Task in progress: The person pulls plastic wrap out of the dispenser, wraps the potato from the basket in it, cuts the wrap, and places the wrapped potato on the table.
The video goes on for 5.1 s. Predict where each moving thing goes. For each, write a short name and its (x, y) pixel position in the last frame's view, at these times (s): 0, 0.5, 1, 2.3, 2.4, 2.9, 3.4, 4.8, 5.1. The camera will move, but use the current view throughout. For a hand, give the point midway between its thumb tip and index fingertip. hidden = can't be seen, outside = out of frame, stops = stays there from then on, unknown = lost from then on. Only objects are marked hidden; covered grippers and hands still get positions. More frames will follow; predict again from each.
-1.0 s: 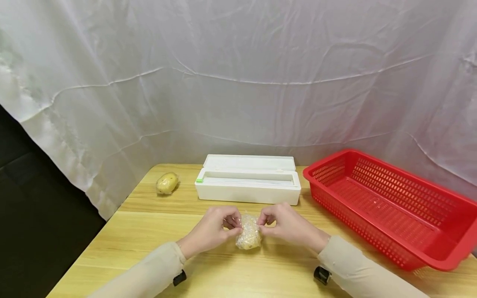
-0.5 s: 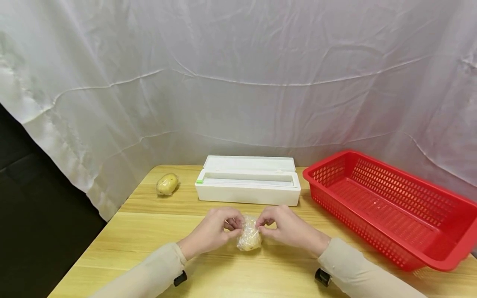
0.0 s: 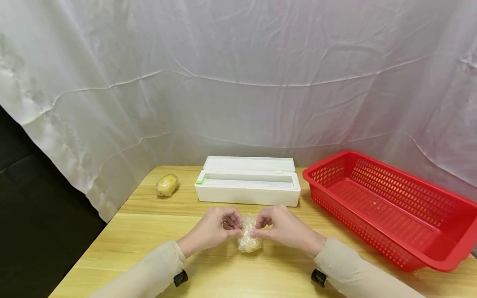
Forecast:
plastic-wrapped potato: (249, 237) (249, 236) (248, 235) (249, 235) (248, 235) (248, 234) (248, 233) (252, 221) (248, 213)
left hand: (243, 232) (242, 228) (242, 225) (247, 234) (247, 236) (246, 231) (244, 231) (243, 215) (248, 212)
right hand: (255, 233) (255, 229) (255, 232) (252, 227) (251, 226) (251, 227) (252, 233) (260, 220) (257, 215)

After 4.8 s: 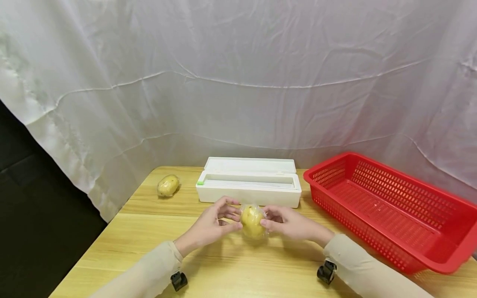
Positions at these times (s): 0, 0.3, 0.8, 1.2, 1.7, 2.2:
plastic-wrapped potato: (253, 222) (249, 214) (239, 207) (225, 204) (185, 197) hidden
left hand: (243, 215) (249, 213) (245, 205) (228, 203) (189, 197) unknown
right hand: (260, 221) (258, 216) (248, 211) (243, 213) (253, 217) unknown

